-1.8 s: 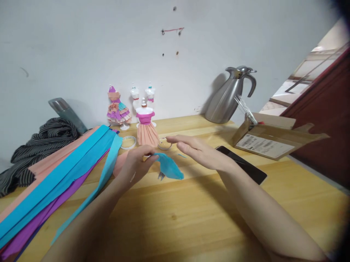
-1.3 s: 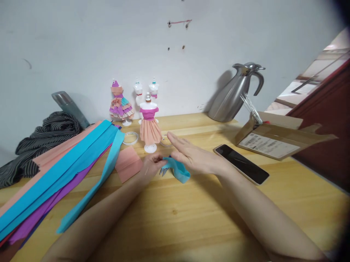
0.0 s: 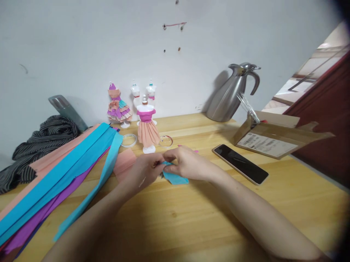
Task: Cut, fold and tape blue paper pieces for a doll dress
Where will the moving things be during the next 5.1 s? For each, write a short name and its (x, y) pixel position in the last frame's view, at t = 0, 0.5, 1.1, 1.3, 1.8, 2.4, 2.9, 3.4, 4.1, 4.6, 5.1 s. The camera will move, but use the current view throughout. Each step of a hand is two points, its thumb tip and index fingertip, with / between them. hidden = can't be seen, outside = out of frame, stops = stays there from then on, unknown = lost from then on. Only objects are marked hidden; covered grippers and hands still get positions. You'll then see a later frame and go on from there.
small blue paper piece: (175, 176) (161, 170) (159, 158) (161, 152) (163, 144) (163, 143) (163, 144) (162, 164) (157, 158) (159, 170) (165, 147)
left hand: (165, 166)/(162, 171) (154, 159)/(149, 164) (147, 150)/(141, 154) (149, 145)/(143, 149) (149, 143)/(145, 148) (149, 144)/(145, 152) (147, 143)/(142, 148) (153, 156)/(148, 161) (145, 149)/(140, 153) (150, 159)/(147, 163) unknown
right hand: (167, 170)/(167, 169) (170, 168)/(177, 168) (172, 161)/(175, 162) (176, 152)/(179, 154) (175, 136)/(181, 140) (180, 131)/(181, 137) (176, 136)/(181, 141) (163, 166)/(163, 168) (170, 158)/(162, 148) (163, 166)/(166, 168) (167, 144)/(173, 148)

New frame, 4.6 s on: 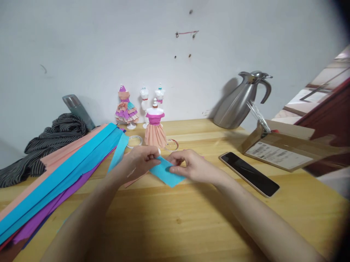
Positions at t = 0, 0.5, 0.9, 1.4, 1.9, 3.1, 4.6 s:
small blue paper piece: (166, 172) (173, 150) (174, 156) (170, 157) (169, 157) (169, 158) (170, 172)
right hand: (170, 169)/(173, 171) (176, 147)/(182, 151) (175, 147)/(181, 152) (174, 150)/(175, 150) (175, 150)/(177, 150) (176, 152)/(176, 152) (171, 161)/(174, 172)

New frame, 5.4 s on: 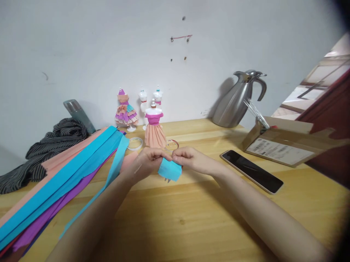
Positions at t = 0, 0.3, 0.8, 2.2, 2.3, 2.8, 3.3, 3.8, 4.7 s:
small blue paper piece: (170, 170) (170, 171) (169, 171) (169, 148) (169, 149) (168, 148) (168, 148) (172, 158) (172, 160)
left hand: (166, 160)/(172, 161) (164, 161)/(172, 162) (164, 162)/(175, 159) (159, 148)/(161, 150) (161, 150)/(162, 150) (171, 157)/(165, 159) (168, 156)/(161, 160) (170, 161)/(167, 165) (167, 164)/(162, 164)
right hand: (170, 159)/(179, 166) (169, 162)/(176, 167) (170, 169)/(175, 171) (174, 147)/(176, 152) (174, 147)/(176, 152) (175, 149)/(176, 154) (175, 150)/(176, 155) (176, 162)/(170, 156) (178, 162)/(179, 164)

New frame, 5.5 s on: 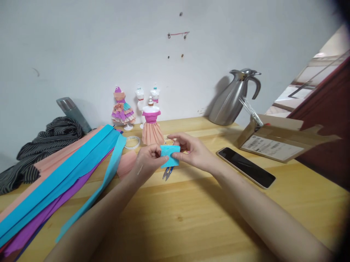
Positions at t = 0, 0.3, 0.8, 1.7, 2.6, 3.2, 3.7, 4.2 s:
left hand: (169, 158)/(161, 158) (169, 158)/(160, 159) (169, 158)/(160, 159) (169, 155)/(160, 157) (165, 153)/(156, 153) (168, 155)/(159, 156) (169, 155)/(160, 155) (172, 155)/(166, 146)
right hand: (173, 156)/(168, 142) (172, 155)/(166, 140) (172, 158)/(169, 149) (171, 156)/(178, 160) (177, 145)/(168, 143) (170, 156)/(176, 156) (169, 152)/(175, 155) (169, 152)/(175, 155)

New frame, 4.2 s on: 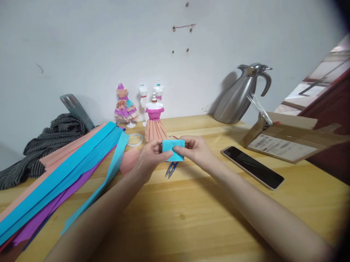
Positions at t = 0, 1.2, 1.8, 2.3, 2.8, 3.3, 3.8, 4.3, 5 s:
small blue paper piece: (173, 151) (174, 150) (174, 156) (174, 157) (173, 158) (172, 150) stops
left hand: (176, 152)/(169, 144) (169, 152)/(165, 158) (170, 153)/(170, 156) (174, 156)/(169, 156) (176, 162)/(175, 163) (176, 153)/(173, 158) (173, 152)/(174, 154) (174, 154)/(175, 157) (178, 157)/(170, 143)
right hand: (172, 149)/(179, 152) (173, 150)/(174, 150) (175, 147)/(179, 149) (174, 151)/(176, 152) (175, 154)/(175, 153) (178, 142)/(177, 142) (174, 150)/(178, 145) (177, 151)/(182, 154) (177, 149)/(181, 152)

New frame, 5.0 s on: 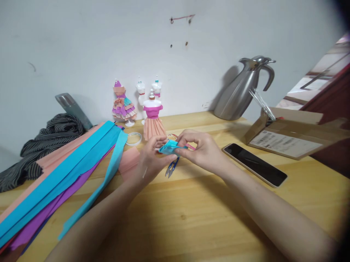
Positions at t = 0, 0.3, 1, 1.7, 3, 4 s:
left hand: (177, 156)/(169, 143) (176, 157)/(171, 147) (174, 157)/(174, 156) (170, 153)/(165, 160) (171, 150)/(163, 154) (175, 153)/(173, 149)

